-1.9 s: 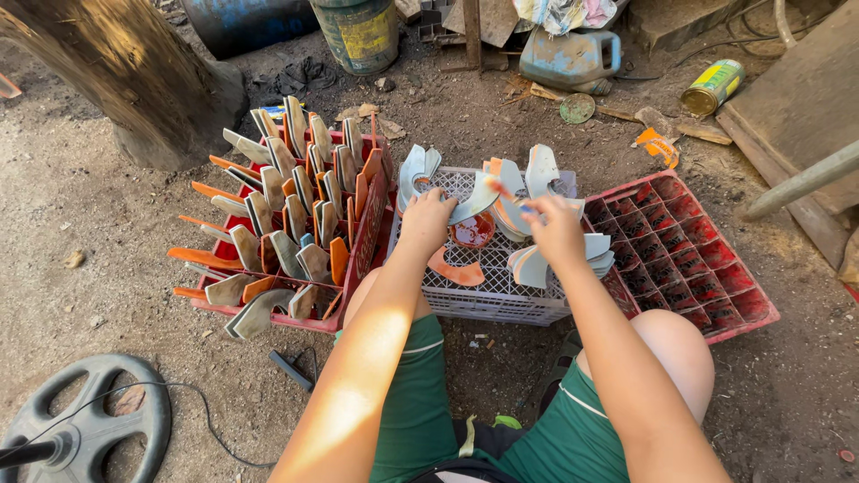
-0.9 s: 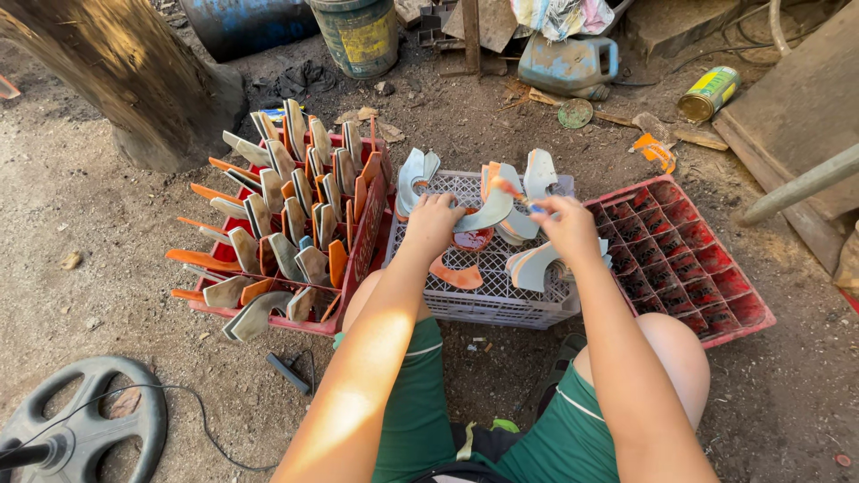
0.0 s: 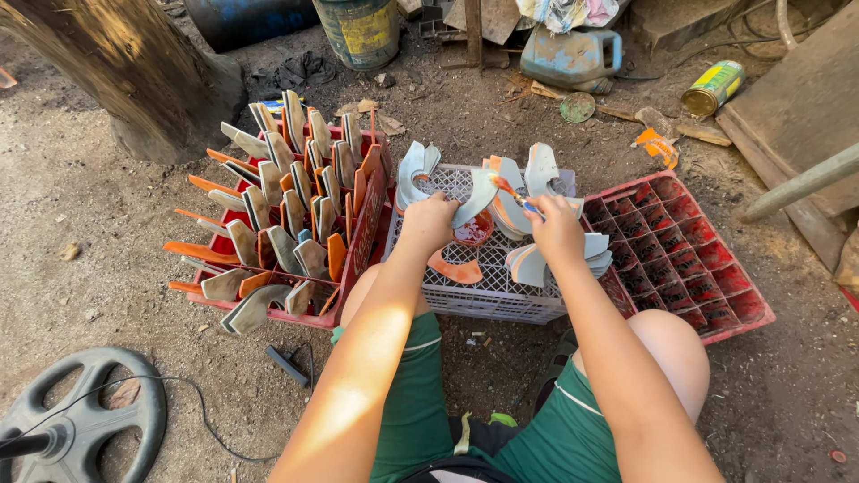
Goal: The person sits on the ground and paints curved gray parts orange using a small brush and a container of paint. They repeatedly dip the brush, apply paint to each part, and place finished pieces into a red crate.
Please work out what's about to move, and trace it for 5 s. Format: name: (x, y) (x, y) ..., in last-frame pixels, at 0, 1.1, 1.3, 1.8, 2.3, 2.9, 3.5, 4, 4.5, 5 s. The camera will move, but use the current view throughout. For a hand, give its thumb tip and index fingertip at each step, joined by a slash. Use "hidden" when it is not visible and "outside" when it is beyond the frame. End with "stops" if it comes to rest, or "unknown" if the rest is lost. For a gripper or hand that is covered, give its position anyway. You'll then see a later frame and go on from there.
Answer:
gray curved plastic piece: (478, 199) (446, 235) (452, 231) (467, 235) (474, 241) (467, 238) (455, 237) (454, 232) (457, 232) (473, 234)
blue and white toothbrush: (519, 200) (508, 192) (513, 190) (500, 222) (499, 231) (497, 223) (487, 231) (506, 211) (500, 219) (521, 206)
left hand: (447, 225)/(455, 209) (434, 239)/(453, 223) (442, 236)/(459, 223) (452, 237)/(478, 230) (457, 237)/(486, 239) (456, 238)/(480, 235) (444, 240)/(471, 235) (448, 239)/(464, 228) (450, 239)/(468, 228) (461, 243)/(483, 234)
right hand: (519, 217)/(520, 207) (519, 212)/(523, 200) (528, 212)/(529, 199) (515, 234)/(511, 221) (527, 233)/(521, 222) (517, 229)/(516, 220) (508, 233)/(506, 232) (510, 225)/(515, 214) (511, 228)/(516, 216) (520, 222)/(522, 210)

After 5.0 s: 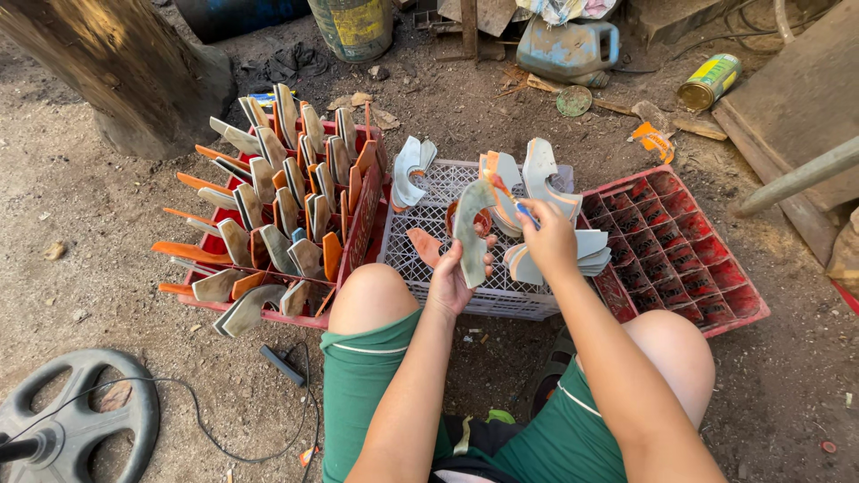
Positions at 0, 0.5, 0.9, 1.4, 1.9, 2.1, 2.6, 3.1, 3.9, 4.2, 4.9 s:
gray curved plastic piece: (467, 231) (458, 219) (458, 185) (471, 184) (460, 168) (461, 174) (440, 161) (457, 161) (464, 164) (462, 167) (451, 161)
blue and white toothbrush: (517, 203) (533, 197) (520, 194) (515, 192) (522, 184) (510, 187) (499, 222) (486, 226) (476, 229) (482, 228) (474, 224)
left hand: (455, 240)/(478, 231) (440, 217)/(469, 217) (445, 168)/(471, 185) (459, 170)/(483, 182) (442, 163)/(471, 173) (443, 166)/(472, 176) (423, 157)/(453, 159) (440, 158)/(467, 162) (447, 159)/(475, 164) (443, 161)/(472, 166) (439, 159)/(464, 159)
right hand: (515, 219)/(518, 207) (540, 207)/(544, 194) (523, 209)/(527, 194) (524, 205)/(531, 193) (527, 207)/(531, 195) (526, 207)/(531, 194) (518, 230)/(512, 223) (506, 224)/(507, 203) (492, 232)/(507, 236) (491, 226)/(500, 213) (490, 202)/(496, 199)

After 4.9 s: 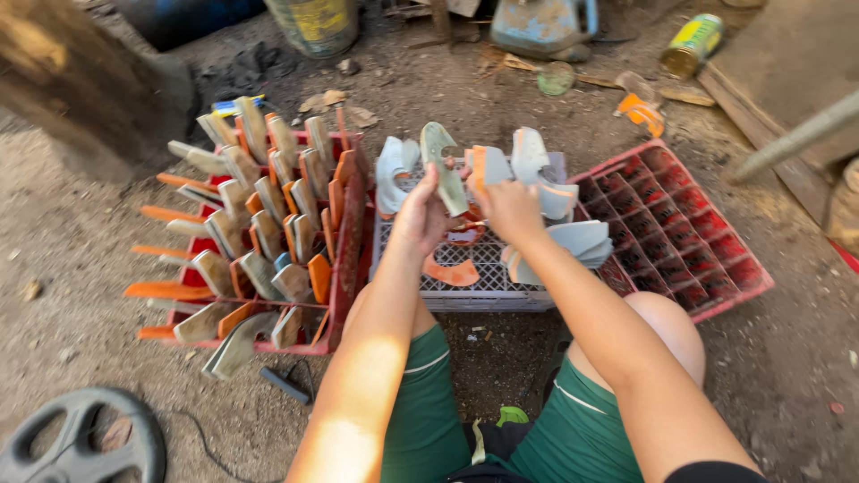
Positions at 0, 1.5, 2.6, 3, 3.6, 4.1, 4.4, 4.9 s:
gray curved plastic piece: (440, 165) (516, 169) (602, 190) (578, 193) stops
blue and white toothbrush: (470, 224) (512, 210) stops
left hand: (428, 165)/(453, 160) (519, 175)/(522, 159) (506, 176)/(489, 155) (506, 183)/(491, 166) (510, 185)/(497, 165) (458, 145)/(442, 117) (401, 152)/(387, 136) (401, 221)/(398, 217)
right hand: (484, 200)/(490, 195) (551, 196)/(539, 201) (626, 193)/(631, 178) (590, 188)/(595, 176) (566, 187)/(577, 177) (572, 146)/(577, 141) (473, 200)/(482, 191) (474, 258)/(472, 252)

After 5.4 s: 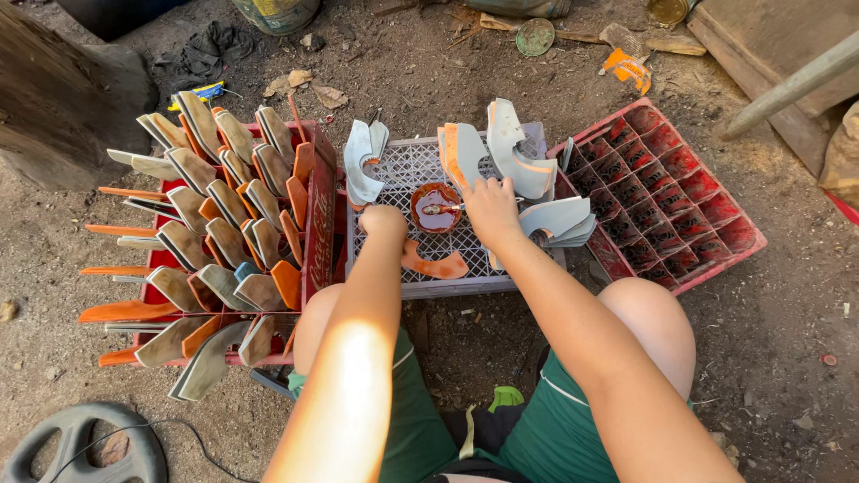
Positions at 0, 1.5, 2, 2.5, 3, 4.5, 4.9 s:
orange curved plastic piece: (432, 266) (419, 248) (418, 248) (418, 249) (409, 244) (405, 198) (379, 184)
blue and white toothbrush: (451, 208) (452, 210) (451, 208) (451, 211) (465, 197) (471, 205) (471, 206)
left hand: (398, 229)/(391, 217) (410, 214)/(414, 205) (410, 215)/(413, 205) (409, 216)/(413, 206) (388, 215)/(384, 206) (371, 180)/(386, 172) (355, 180)/(362, 169)
right hand: (480, 205)/(472, 196) (475, 215)/(479, 210) (466, 217)/(472, 214) (472, 217)/(480, 218) (479, 193)/(490, 186) (492, 207)/(485, 196) (495, 213)/(490, 207)

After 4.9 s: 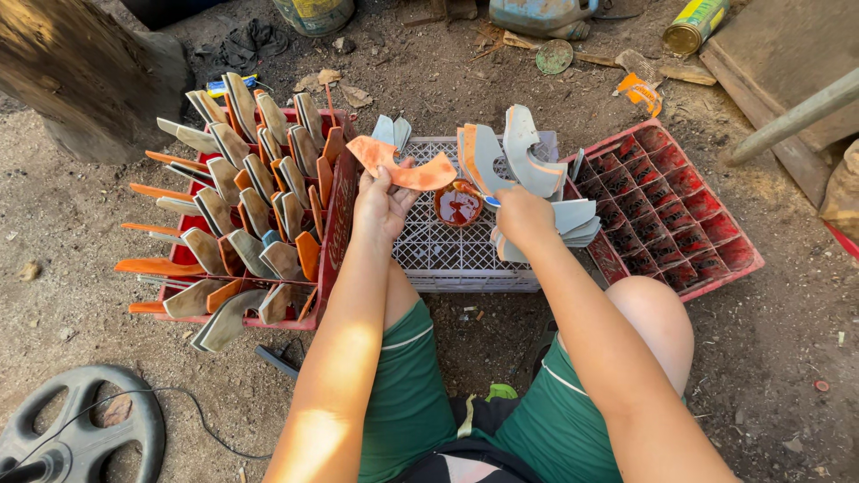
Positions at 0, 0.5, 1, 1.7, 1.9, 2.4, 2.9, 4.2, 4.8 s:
orange curved plastic piece: (401, 173) (407, 163) (403, 159) (406, 149) (407, 150) (445, 148) (445, 150) (456, 152) (440, 142)
blue and white toothbrush: (486, 199) (490, 171) (499, 204) (489, 169) (490, 160) (484, 162) (465, 178) (499, 151) (494, 155)
left hand: (379, 169)/(385, 160) (411, 169)/(403, 149) (406, 169)/(406, 155) (398, 159)/(404, 152) (397, 158)/(404, 153) (431, 167)/(428, 162) (428, 167)/(425, 162) (441, 175)/(441, 160) (424, 165)/(428, 157)
right hand: (507, 212)/(502, 206) (514, 194)/(510, 181) (522, 210)/(517, 207) (503, 192)/(504, 177) (502, 183)/(500, 181) (487, 177)/(495, 172) (487, 176)/(493, 173) (500, 171)/(507, 169) (496, 179)/(503, 175)

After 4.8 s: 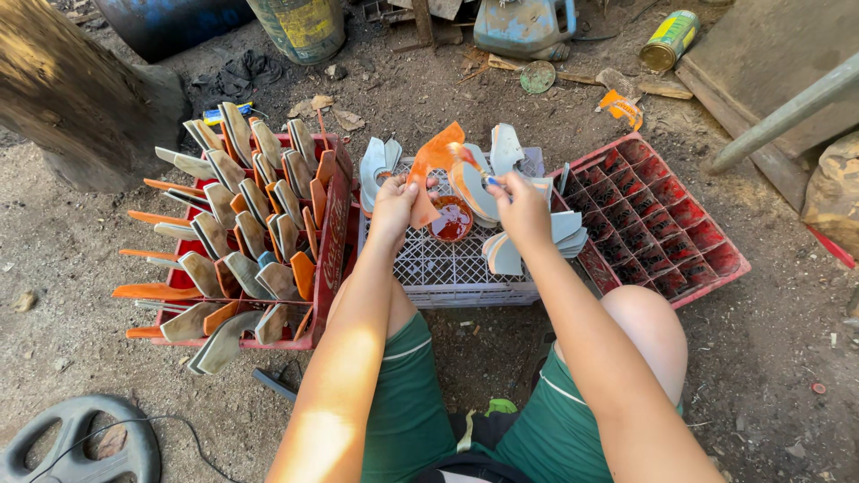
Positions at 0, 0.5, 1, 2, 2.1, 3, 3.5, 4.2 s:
orange curved plastic piece: (428, 160) (434, 164) (436, 163) (453, 164) (451, 165) (457, 166) (449, 162) (440, 164)
blue and white toothbrush: (479, 170) (452, 188) (495, 165) (498, 168) (486, 176) (486, 166) (481, 178) (467, 191)
left hand: (413, 182)/(417, 175) (418, 182)/(418, 178) (414, 173)/(420, 175) (437, 211)/(428, 180) (435, 211)/(424, 180) (434, 208)/(428, 180) (421, 203)/(417, 175) (430, 202)/(413, 178)
right hand: (483, 193)/(489, 190) (475, 198)/(480, 190) (499, 182)/(506, 179) (498, 184)/(505, 180) (491, 191)/(499, 187) (490, 187)/(494, 184) (494, 189)/(499, 184) (483, 202)/(488, 197)

